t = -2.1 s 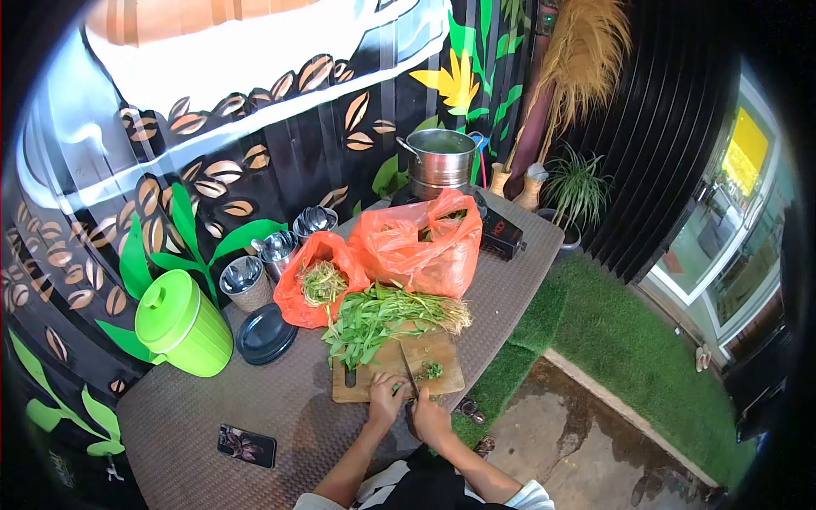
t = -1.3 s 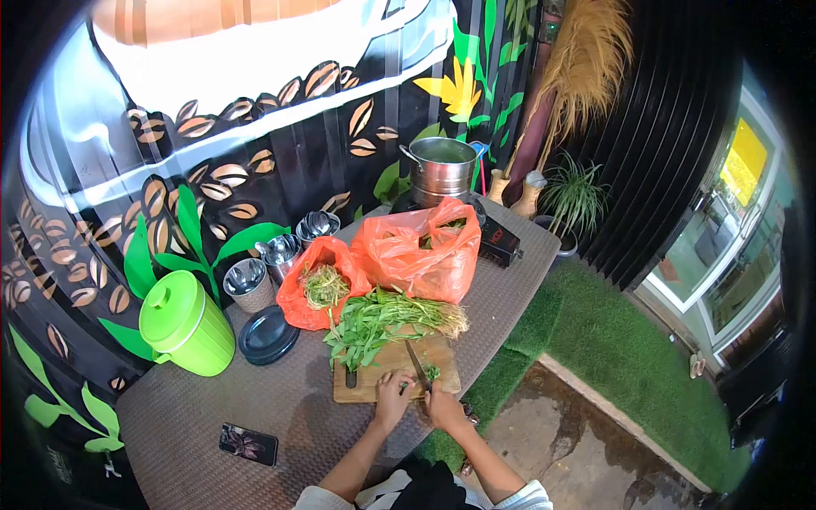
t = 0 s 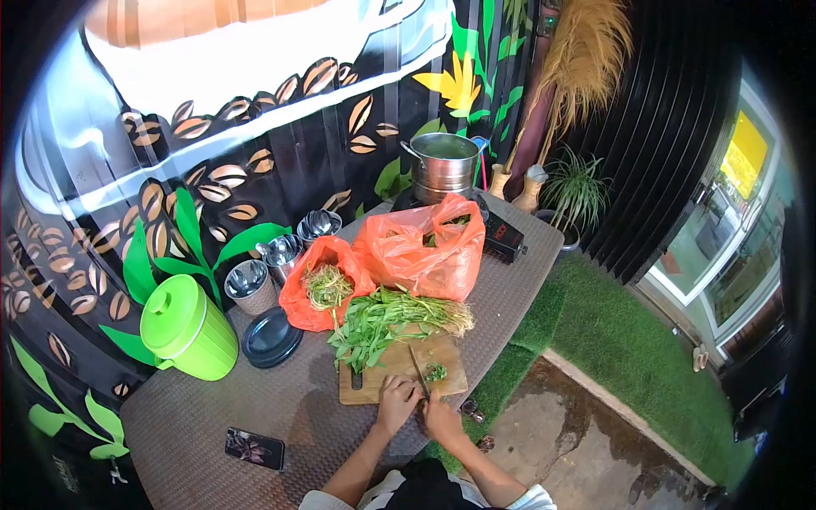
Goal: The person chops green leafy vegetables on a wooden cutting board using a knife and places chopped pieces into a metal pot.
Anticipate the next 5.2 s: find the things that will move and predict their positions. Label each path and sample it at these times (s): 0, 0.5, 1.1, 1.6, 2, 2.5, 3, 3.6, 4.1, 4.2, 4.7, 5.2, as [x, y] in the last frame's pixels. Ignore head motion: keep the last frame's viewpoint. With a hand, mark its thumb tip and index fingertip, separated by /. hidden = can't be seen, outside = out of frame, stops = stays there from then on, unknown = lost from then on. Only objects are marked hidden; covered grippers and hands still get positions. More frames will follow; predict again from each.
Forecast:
leafy green stalk: hidden hidden hidden hidden hidden [391, 330] [404, 347] [413, 382] stops
left hand: [417, 388]/[417, 384] [415, 387]/[414, 379] [413, 386]/[409, 379] [410, 387]/[407, 380] [411, 386]/[411, 380] [398, 344]/[401, 336] [414, 353]/[418, 349] [419, 381]/[419, 376] [419, 381]/[417, 378] stops

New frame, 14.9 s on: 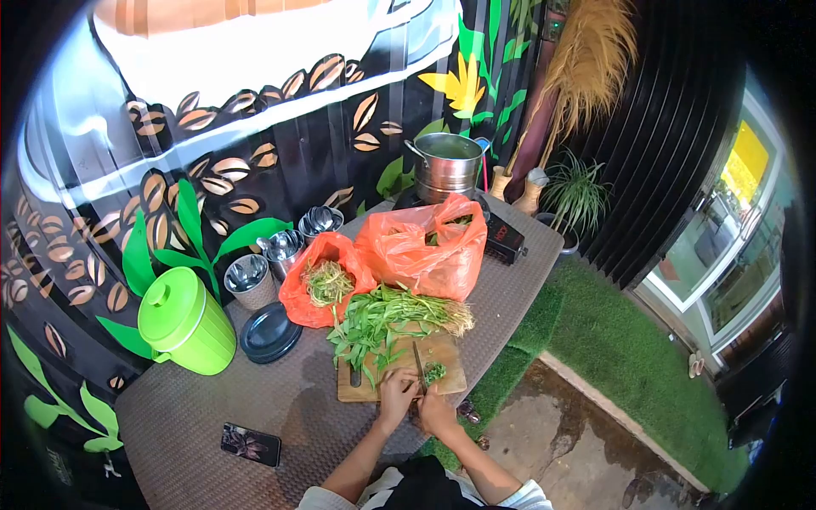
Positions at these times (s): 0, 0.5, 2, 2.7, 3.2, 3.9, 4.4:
leafy green stalk: hidden hidden hidden [418, 325] [412, 336] [405, 381] [416, 359]
left hand: [416, 380]/[411, 376] [414, 384]/[410, 379] [415, 372]/[416, 370] [410, 334]/[416, 329] [405, 335]/[405, 331] [400, 368]/[408, 364] [400, 355]/[400, 353]

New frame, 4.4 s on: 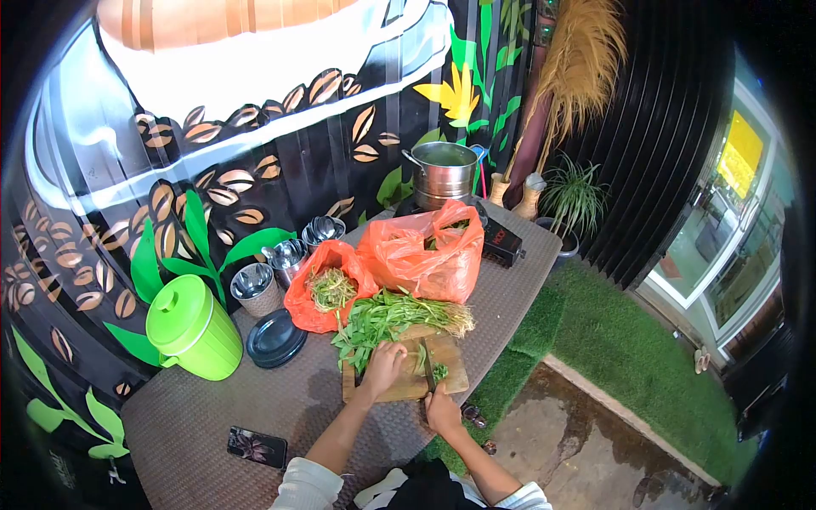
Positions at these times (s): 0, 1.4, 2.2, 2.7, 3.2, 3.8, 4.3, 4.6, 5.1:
leafy green stalk: [418, 358] [408, 379] stops
left hand: [402, 356]/[403, 353] [413, 380]/[412, 377] [416, 380]/[413, 378] [415, 379]/[413, 378] [415, 380]/[412, 378] [416, 380]/[414, 377] [421, 381]/[421, 374] [418, 381]/[416, 373] [416, 382]/[415, 379]

